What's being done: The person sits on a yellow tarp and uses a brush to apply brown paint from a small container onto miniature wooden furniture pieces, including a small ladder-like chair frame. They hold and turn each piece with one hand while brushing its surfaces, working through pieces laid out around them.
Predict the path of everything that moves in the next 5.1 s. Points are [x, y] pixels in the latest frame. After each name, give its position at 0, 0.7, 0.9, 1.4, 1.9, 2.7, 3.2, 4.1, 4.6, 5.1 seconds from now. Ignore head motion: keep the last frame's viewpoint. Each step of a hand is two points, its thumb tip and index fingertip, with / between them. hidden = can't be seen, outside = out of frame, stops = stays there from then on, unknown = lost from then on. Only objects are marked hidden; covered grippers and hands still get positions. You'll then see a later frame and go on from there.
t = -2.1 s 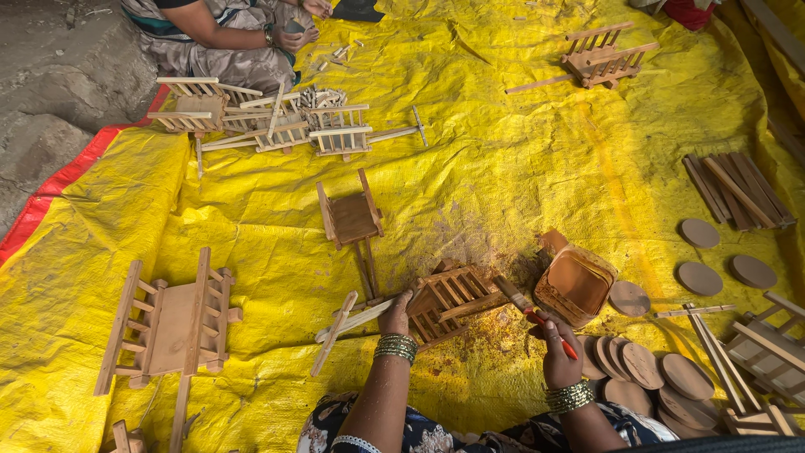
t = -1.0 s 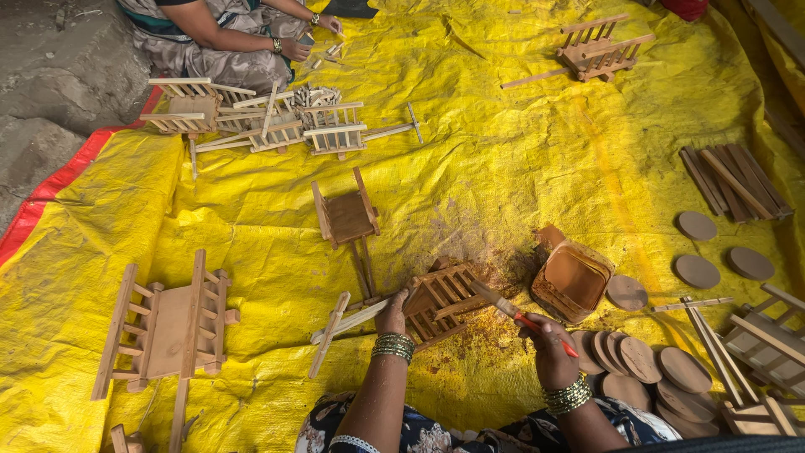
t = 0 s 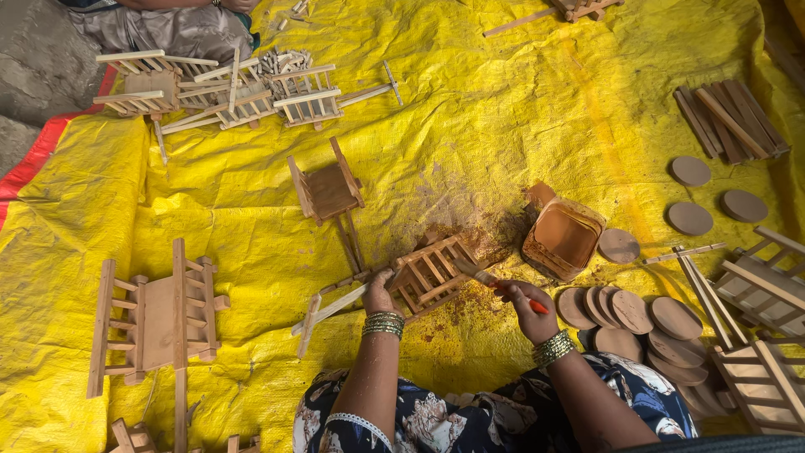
miniature wooden cart with pale yoke: [425, 278] [441, 282] [445, 280] [443, 280] [446, 282] [452, 284] [449, 291] [439, 282] [456, 289] [436, 278]
red-handled paintbrush: [498, 286] [503, 283] [519, 279] [509, 283] [500, 289] [517, 285] [505, 290] [615, 278] [585, 251] [605, 246]
left hand: [388, 269]/[385, 270] [403, 271]/[399, 269] [403, 271]/[399, 268] [407, 272]/[403, 268] [412, 273]/[407, 268] [413, 273]/[408, 270] [407, 278]/[400, 254] [429, 285]/[419, 251] [451, 299]/[448, 266] [412, 280]/[412, 266]
right hand: [518, 286]/[504, 284] [513, 288]/[504, 282] [524, 279]/[516, 274] [519, 284]/[507, 281] [516, 291]/[502, 287] [522, 284]/[511, 279] [524, 290]/[514, 292] [637, 258]/[623, 266] [586, 244]/[590, 247] [633, 235]/[626, 244]

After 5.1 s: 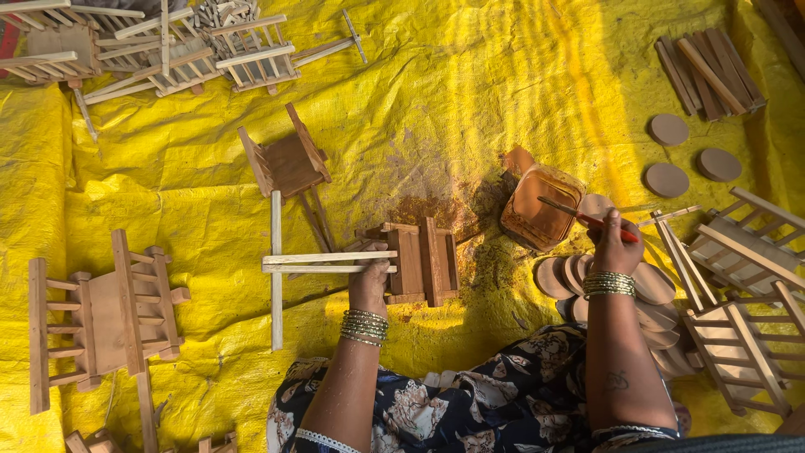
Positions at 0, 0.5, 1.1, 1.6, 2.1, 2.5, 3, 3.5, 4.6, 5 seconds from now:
miniature wooden cart with pale yoke: [411, 262] [403, 258] [404, 260] [409, 261] [404, 259] [398, 258] [398, 259] [393, 256] [401, 257] [408, 257]
red-handled paintbrush: [587, 219] [556, 230] [459, 296] [469, 284] [462, 295] [456, 293] [460, 286] [466, 281] [497, 241] [488, 241]
left hand: [385, 265]/[384, 250] [379, 261]/[379, 247] [386, 263]/[388, 247] [391, 265]/[394, 250] [384, 264]/[385, 248] [380, 263]/[380, 248] [378, 261]/[378, 248] [372, 259]/[371, 246] [365, 263]/[363, 248] [372, 264]/[373, 250]
right hand: [617, 207]/[608, 216] [599, 218]/[583, 231] [461, 303]/[466, 302] [470, 289]/[477, 290] [463, 301]/[470, 302] [456, 303]/[462, 301] [460, 292]/[466, 294] [466, 279]/[469, 278] [502, 244]/[498, 240] [497, 241]/[490, 245]

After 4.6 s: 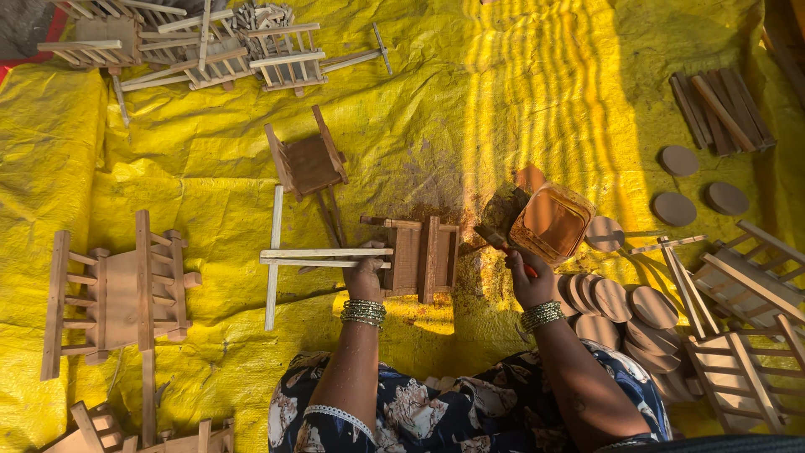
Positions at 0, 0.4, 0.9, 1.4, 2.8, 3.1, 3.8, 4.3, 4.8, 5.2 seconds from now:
miniature wooden cart with pale yoke: [413, 258] [419, 259] [422, 260] [426, 261] [424, 273] [424, 280] [430, 286] [400, 278] [399, 281] [395, 291]
red-handled paintbrush: [507, 250] [498, 249] [501, 251] [491, 261] [472, 272] [477, 282] [474, 289] [436, 347] [428, 352] [434, 310]
left hand: [377, 261]/[377, 247] [384, 263]/[386, 249] [390, 266]/[393, 251] [397, 267]/[399, 252] [405, 271]/[414, 255] [402, 276]/[412, 260] [415, 287]/[422, 273] [376, 278]/[377, 265] [372, 272]/[374, 264] [364, 281]/[369, 276]
right hand: [512, 253]/[508, 249] [507, 250]/[501, 254] [521, 245]/[506, 249] [505, 255]/[497, 258] [487, 277]/[475, 268] [492, 279]/[478, 273] [472, 313]/[475, 295] [437, 361]/[432, 337] [436, 382]/[433, 355] [431, 333]/[432, 301]

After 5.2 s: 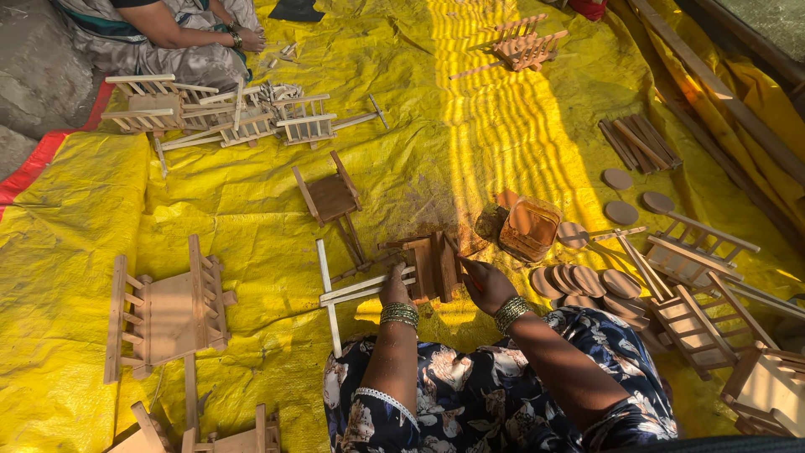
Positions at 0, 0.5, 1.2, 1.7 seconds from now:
miniature wooden cart with pale yoke: [424, 267] [428, 264] [430, 259] [431, 239]
red-handled paintbrush: [462, 262] [472, 283] [463, 301] [474, 290]
left hand: [401, 257]/[400, 261] [406, 256]/[406, 260] [401, 250]/[400, 251] [380, 236]/[380, 225]
right hand: [461, 279]/[459, 257] [476, 306]/[474, 278] [473, 324]/[463, 302] [478, 305]/[474, 290]

